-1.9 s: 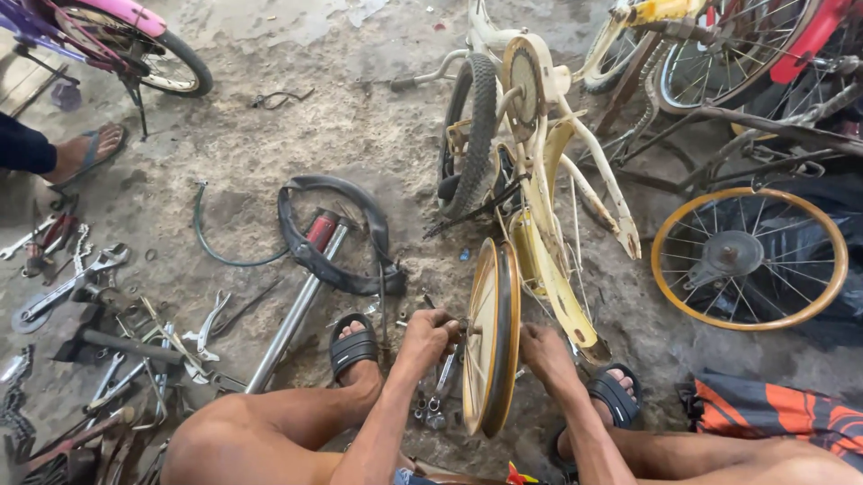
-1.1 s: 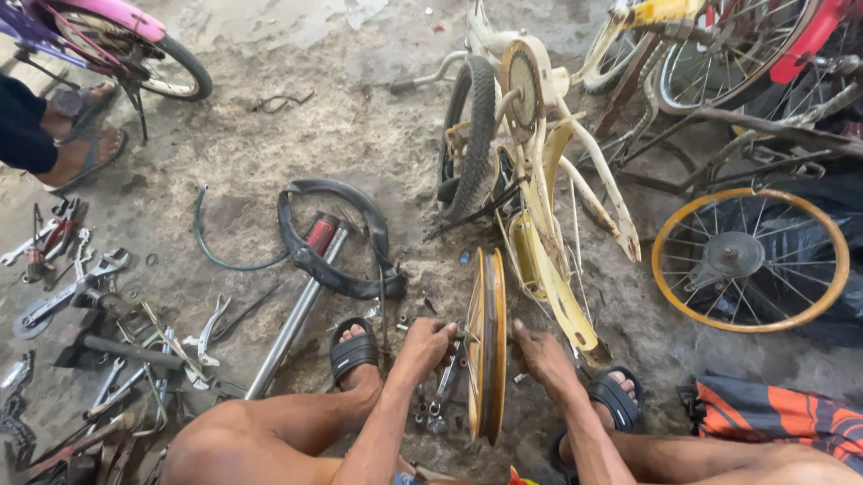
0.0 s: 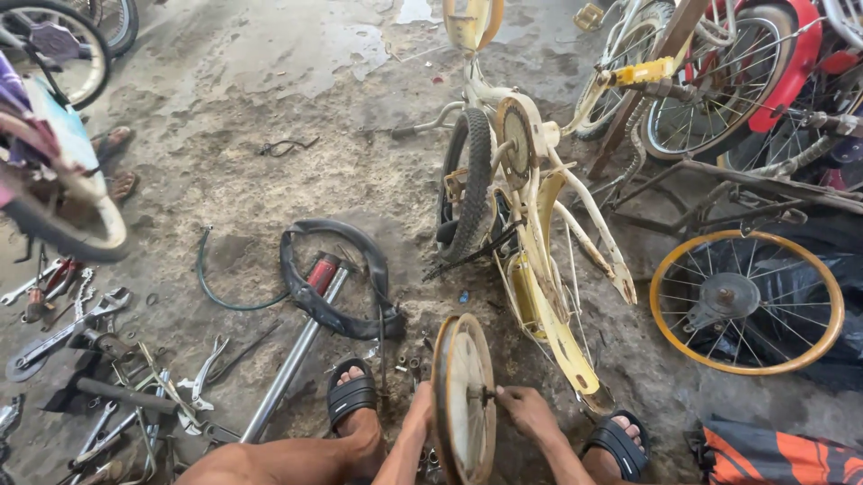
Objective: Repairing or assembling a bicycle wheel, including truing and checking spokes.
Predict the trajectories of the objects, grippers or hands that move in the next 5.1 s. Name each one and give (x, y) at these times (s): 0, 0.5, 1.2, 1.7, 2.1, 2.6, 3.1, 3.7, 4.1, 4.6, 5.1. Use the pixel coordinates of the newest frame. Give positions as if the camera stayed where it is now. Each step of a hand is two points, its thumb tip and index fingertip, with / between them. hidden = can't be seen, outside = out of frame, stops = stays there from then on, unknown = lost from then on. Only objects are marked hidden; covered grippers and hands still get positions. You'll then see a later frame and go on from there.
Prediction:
orange-rimmed wheel with cream disc: (465, 396) (481, 412) (476, 393) stops
cream and yellow bicycle frame: (534, 205) (534, 205) (544, 196) (534, 193) (531, 186) (529, 184) (514, 191) (486, 181) (503, 74) (513, 85) (527, 109)
small black knobby tire: (465, 186) (465, 186) (465, 186) (457, 177) (422, 177) (372, 212) stops
left hand: (445, 384)/(450, 392) (383, 354)/(399, 362) (546, 282)/(533, 277) (481, 213)/(442, 196) (415, 197)/(381, 176) (491, 229)/(484, 227) (529, 217)/(523, 219) (480, 229)/(480, 219) (490, 109)/(488, 107) (473, 130)/(464, 119) (394, 212)/(391, 196)
right hand: (497, 387)/(499, 406) (486, 408)/(492, 413) (631, 279)/(656, 260) (593, 265)/(588, 252) (587, 261)/(581, 248) (583, 258)/(580, 262) (558, 282)/(568, 287) (513, 305)/(520, 309) (518, 168)/(517, 170) (529, 154)/(544, 149) (852, 192)/outside

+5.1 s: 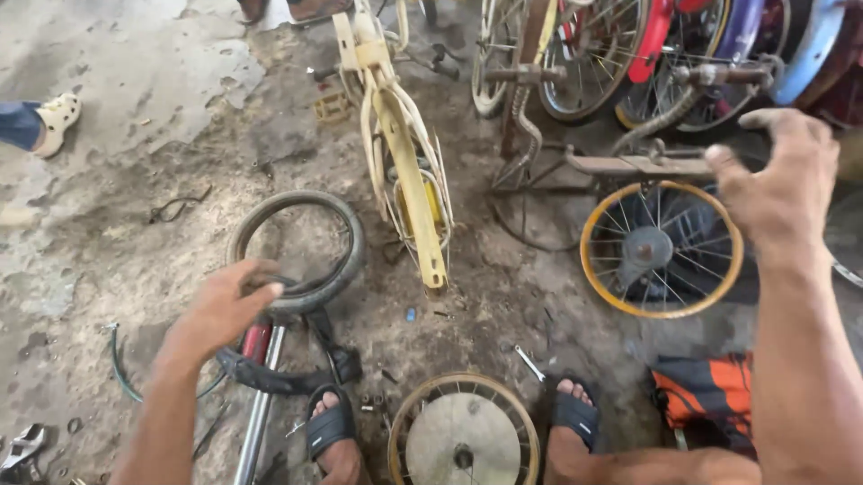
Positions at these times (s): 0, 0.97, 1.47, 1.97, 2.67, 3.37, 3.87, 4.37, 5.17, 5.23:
orange-rimmed wheel with cream disc: (462, 445) (462, 445) (462, 445) (462, 445) (462, 445) (476, 452) (265, 274) (120, 358) (126, 358) (109, 366)
orange-rimmed spoked wheel with grey hub: (661, 248) (669, 232) (715, 246) (750, 245) (726, 288) stops
rusty metal truing stand: (593, 151) (593, 151) (593, 151) (593, 151) (599, 153) (593, 157) (605, 151) (575, 190) (561, 361) (555, 359)
right hand: (706, 166)/(736, 136) (714, 267)/(733, 270) (757, 219)/(762, 226) (770, 278)/(766, 281) (648, 184)/(637, 153) (628, 187)/(628, 152) (660, 180)/(635, 150) (614, 225)/(609, 211) outside/(581, 466) outside/(588, 469)

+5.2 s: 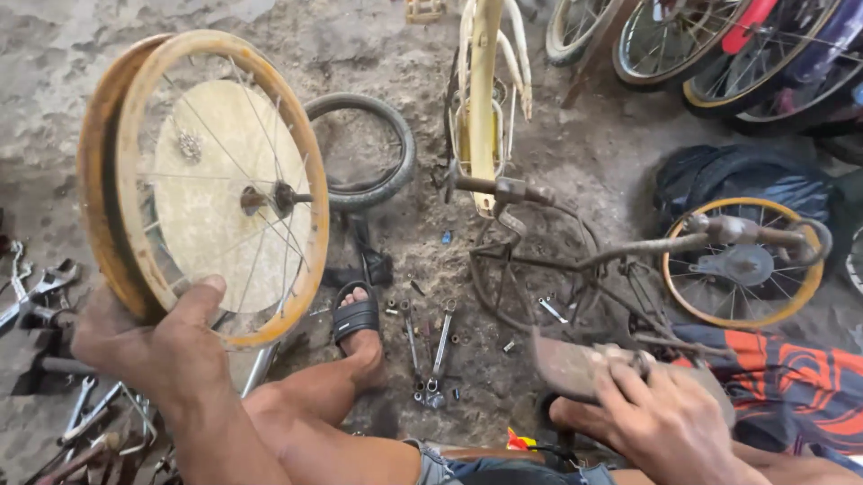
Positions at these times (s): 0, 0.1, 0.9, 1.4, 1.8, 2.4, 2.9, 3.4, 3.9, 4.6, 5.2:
orange-rimmed wheel with cream disc: (209, 191) (195, 194) (233, 98) (562, 170) (531, 248) (555, 260) (543, 266) stops
rusty metal truing stand: (593, 283) (589, 280) (549, 328) (573, 371) (573, 371) (573, 371) (536, 361) stops
left hand: (215, 285)/(173, 255) (202, 284)/(152, 250) (233, 235)/(194, 235) (630, 217)/(591, 197) (617, 223)/(586, 223) (417, 209)/(397, 195) (369, 233)/(375, 258) (372, 232)/(384, 270) (373, 249)/(382, 247) (371, 249)/(381, 240) (365, 259)/(379, 251)
right hand: (613, 409)/(602, 364) (632, 418)/(608, 367) (579, 469)/(558, 427) (727, 324)/(747, 283) (628, 313)/(613, 283) (563, 302)/(575, 266) (560, 336)/(572, 286) (553, 332)/(564, 280) (558, 341)/(568, 285) (559, 341)/(568, 290) (553, 352)/(566, 294)

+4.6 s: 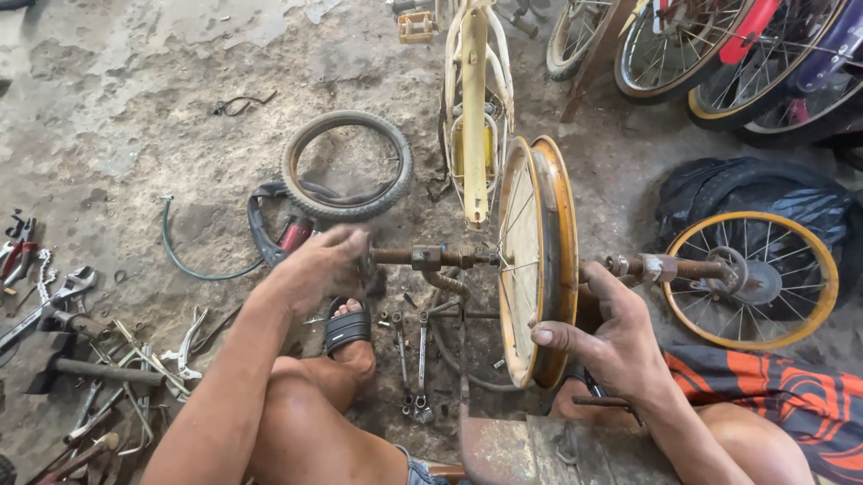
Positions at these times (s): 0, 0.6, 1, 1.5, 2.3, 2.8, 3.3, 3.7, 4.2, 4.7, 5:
left hand: (364, 238)/(377, 232) (359, 249)/(375, 243) (368, 249)/(379, 242) (359, 255)/(375, 221) (361, 254)/(374, 226) (349, 242)/(364, 249) (360, 246)/(374, 243) (359, 247)/(375, 244) (360, 250)/(373, 240) (360, 241)/(373, 244) (356, 240)/(372, 240)
right hand: (537, 333)/(551, 284) (530, 343)/(548, 288) (531, 345)/(547, 291) (529, 340)/(547, 290) (520, 345)/(540, 289) (519, 349)/(538, 297) (521, 349)/(541, 297) (520, 352)/(541, 298) (520, 352)/(543, 298) (524, 351)/(535, 293) (522, 350)/(535, 294)

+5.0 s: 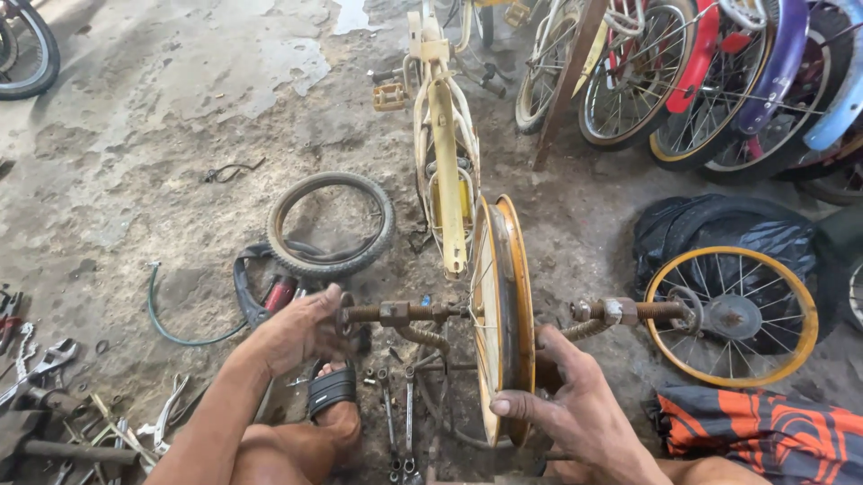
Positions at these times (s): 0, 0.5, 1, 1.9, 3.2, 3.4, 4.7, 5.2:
rusty metal truing stand: (485, 401) (481, 385) (479, 374) stops
right hand: (495, 404)/(507, 346) (491, 415)/(496, 339) (494, 402)/(498, 329) (495, 394)/(502, 319) (495, 397)/(502, 320) (496, 398)/(507, 319) (495, 400)/(501, 323) (496, 401)/(502, 325)

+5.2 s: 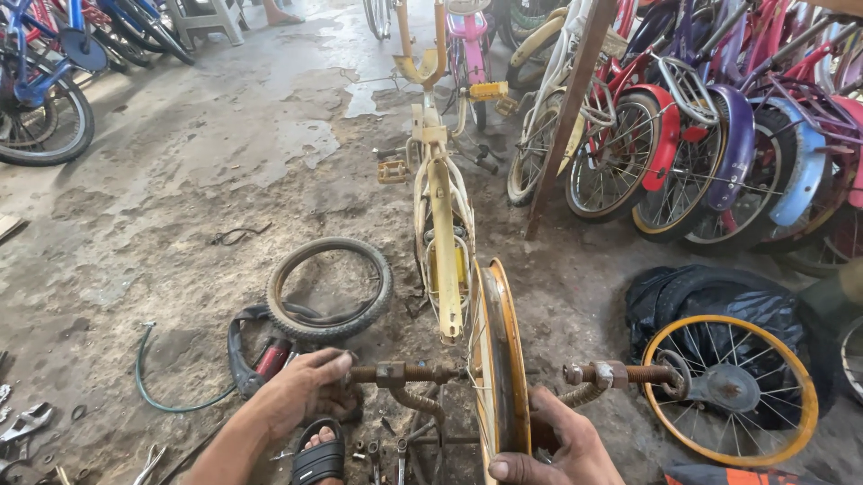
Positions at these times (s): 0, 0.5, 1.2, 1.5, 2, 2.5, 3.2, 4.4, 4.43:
left hand: (345, 358)/(356, 366) (345, 359)/(354, 374) (347, 384)/(360, 352) (344, 370)/(357, 357) (349, 372)/(361, 357) (354, 388)/(364, 353) (348, 368)/(363, 370) (357, 393)/(370, 358) (356, 398)/(370, 355)
right hand: (497, 463)/(502, 388) (496, 457)/(503, 387) (496, 454)/(504, 392) (497, 458)/(504, 389) (495, 467)/(503, 401) (500, 462)/(513, 402) (504, 471)/(513, 408) (505, 459)/(515, 394) (504, 458)/(515, 393)

